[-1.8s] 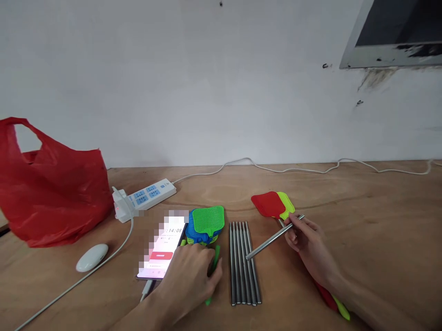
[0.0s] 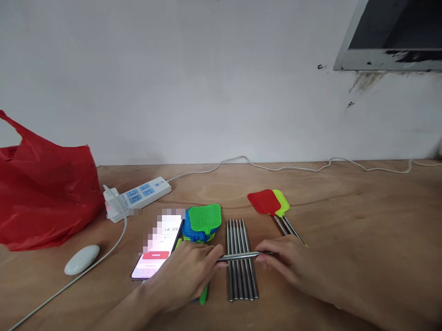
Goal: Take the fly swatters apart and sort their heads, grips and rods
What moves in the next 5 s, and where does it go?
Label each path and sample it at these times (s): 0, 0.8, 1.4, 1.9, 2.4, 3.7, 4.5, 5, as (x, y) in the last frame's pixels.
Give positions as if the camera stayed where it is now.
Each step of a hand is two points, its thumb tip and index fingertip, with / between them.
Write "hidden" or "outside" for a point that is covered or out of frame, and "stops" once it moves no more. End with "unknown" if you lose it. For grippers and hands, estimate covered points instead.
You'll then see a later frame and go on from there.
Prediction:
telescopic metal rod: (243, 256) (249, 271) (249, 283) (246, 274) (244, 266) (287, 267) (254, 256) (254, 256)
left hand: (226, 261)/(216, 272) (229, 276)/(218, 292) (227, 290)/(215, 304) unknown
right hand: (257, 256)/(256, 263) (267, 271)/(269, 282) (282, 274)/(285, 292) unknown

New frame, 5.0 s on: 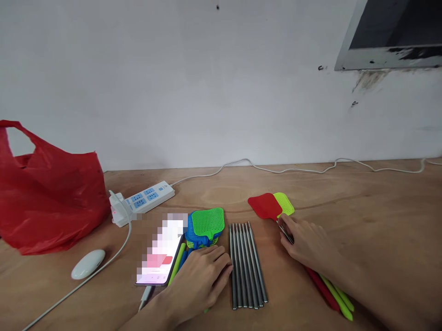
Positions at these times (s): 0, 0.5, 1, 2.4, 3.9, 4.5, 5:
red fly swatter: (289, 239) (288, 246) (279, 255) stops
lime swatter head: (285, 203) (282, 203) (282, 205) (289, 193) (242, 240) (238, 237) (241, 243)
lime swatter grip: (345, 299) (345, 297) (345, 299) (330, 279) (344, 296) (345, 300) (335, 303)
telescopic metal rod: hidden hidden hidden (302, 224) (293, 262) (291, 265) (292, 245)
left hand: (230, 266)/(228, 276) (229, 262)/(227, 273) (230, 264)/(228, 275) (229, 267)/(227, 277) (226, 244)/(223, 259) (223, 234)/(218, 247) (224, 238)/(217, 256)
right hand: (287, 233)/(282, 228) (286, 227)/(286, 227) (286, 229)/(279, 231) (298, 221)/(297, 217) (271, 253)/(265, 263) (262, 253)/(274, 275) (275, 228)/(274, 237)

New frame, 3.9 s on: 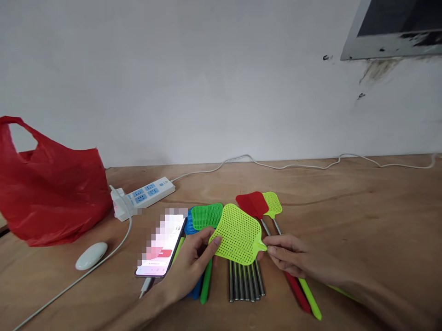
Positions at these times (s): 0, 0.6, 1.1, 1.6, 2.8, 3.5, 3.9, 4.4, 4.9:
lime swatter head: (238, 234) (234, 232) (237, 238) (236, 236) (209, 216) (212, 212) (218, 207) stops
lime swatter grip: (340, 291) (340, 296) (330, 299) (336, 301) (317, 299) (312, 297) (278, 284) (268, 279) (269, 277)
telescopic metal rod: (290, 257) (288, 260) (290, 240) (288, 244) (290, 239) (295, 239) (290, 231) stops
left hand: (223, 238)/(221, 253) (220, 229)/(216, 241) (222, 233)/(215, 251) (217, 230)/(216, 219) (199, 218)/(206, 216) (208, 223)/(211, 217) (211, 227)/(214, 219) (216, 233)/(218, 219) (216, 235)/(220, 229)
right hand: (268, 248)/(262, 258) (259, 248)/(271, 269) (273, 224)/(272, 233) (276, 236)/(262, 234) (273, 220)/(263, 227) (279, 213)/(273, 230) (283, 208)/(281, 224) stops

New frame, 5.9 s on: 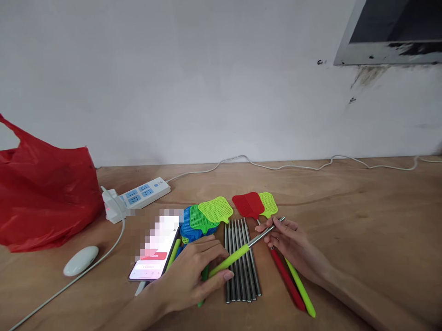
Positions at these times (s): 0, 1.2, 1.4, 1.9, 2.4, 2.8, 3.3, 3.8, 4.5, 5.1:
lime swatter grip: (229, 262) (212, 253) (210, 250) (203, 297) stops
telescopic metal rod: (266, 232) (275, 231) (273, 233) (255, 237) (245, 252) (245, 257) (240, 255) (248, 266) (281, 249) (272, 255)
left hand: (232, 269)/(226, 272) (210, 270)/(201, 286) (209, 265)/(203, 279) (233, 259)/(232, 261) (220, 262)/(220, 266) (214, 264)/(213, 274) (193, 265)/(188, 278) (225, 276)/(220, 287) (227, 256)/(223, 265) (222, 253)/(220, 262)
right hand: (274, 220)/(268, 226) (284, 209)/(280, 219) (283, 210)/(278, 221) (274, 221)/(265, 227) (265, 248)/(261, 250) (276, 249)/(268, 246) (291, 250)/(290, 259) (260, 263)/(258, 266) (270, 208)/(269, 206) (260, 219)/(259, 212)

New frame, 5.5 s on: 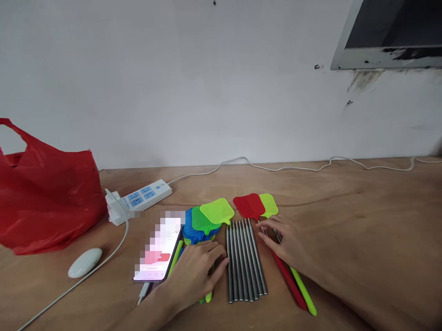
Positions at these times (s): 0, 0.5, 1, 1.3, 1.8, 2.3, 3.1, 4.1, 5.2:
lime swatter head: (269, 204) (269, 204) (268, 202) (269, 188) (292, 182) (311, 179) (244, 219) (201, 209) (224, 219)
lime swatter grip: (303, 290) (303, 290) (313, 279) (321, 270) (279, 256) (270, 240) (337, 291) (342, 300) (328, 294)
telescopic metal rod: (276, 231) (276, 231) (280, 232) (288, 221) (286, 218) (289, 212) (289, 259) (302, 260) (298, 242)
left hand: (226, 258)/(224, 265) (225, 261)/(224, 266) (226, 259)/(225, 266) (225, 258)/(225, 265) (225, 259)/(224, 264) (224, 258)/(224, 264) (218, 241)/(218, 221) (191, 222)/(190, 239) (216, 232)/(217, 231)
right hand: (262, 233)/(258, 231) (277, 232)/(283, 235) (280, 231)/(286, 233) (281, 217)/(286, 215) (283, 205)/(286, 210) (292, 202)/(292, 206) (269, 241)/(281, 259) (262, 247)/(274, 265) (271, 230)/(259, 228)

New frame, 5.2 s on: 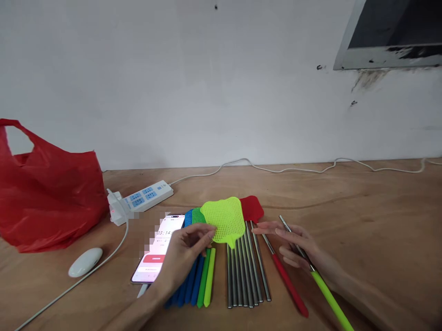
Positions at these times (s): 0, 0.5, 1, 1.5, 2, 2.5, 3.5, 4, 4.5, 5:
lime swatter head: (224, 220) (209, 216) stops
lime swatter grip: (332, 301) (330, 301) (330, 301) (279, 288) (229, 250) (227, 260) (216, 273) (216, 282) stops
telescopic metal rod: (296, 243) (298, 240) (300, 239) (294, 235) (274, 238) (269, 241) (277, 237) (277, 244) (270, 248) (252, 252)
left hand: (216, 233)/(217, 232) (203, 218)/(205, 219) (200, 225)/(204, 224) (202, 225)/(205, 225) (218, 246)/(223, 245) (228, 258)/(227, 268) (221, 267)/(200, 282) (218, 273)/(222, 267) (224, 260)/(223, 262) (229, 266)/(224, 275)
right hand: (273, 232)/(260, 230) (275, 228)/(270, 235) (282, 216)/(275, 236) (286, 213)/(285, 237) (273, 229)/(266, 238) (269, 233)/(262, 242) (287, 215)/(287, 223) (285, 215)/(284, 229) (281, 221)/(278, 235) (267, 243)/(268, 244)

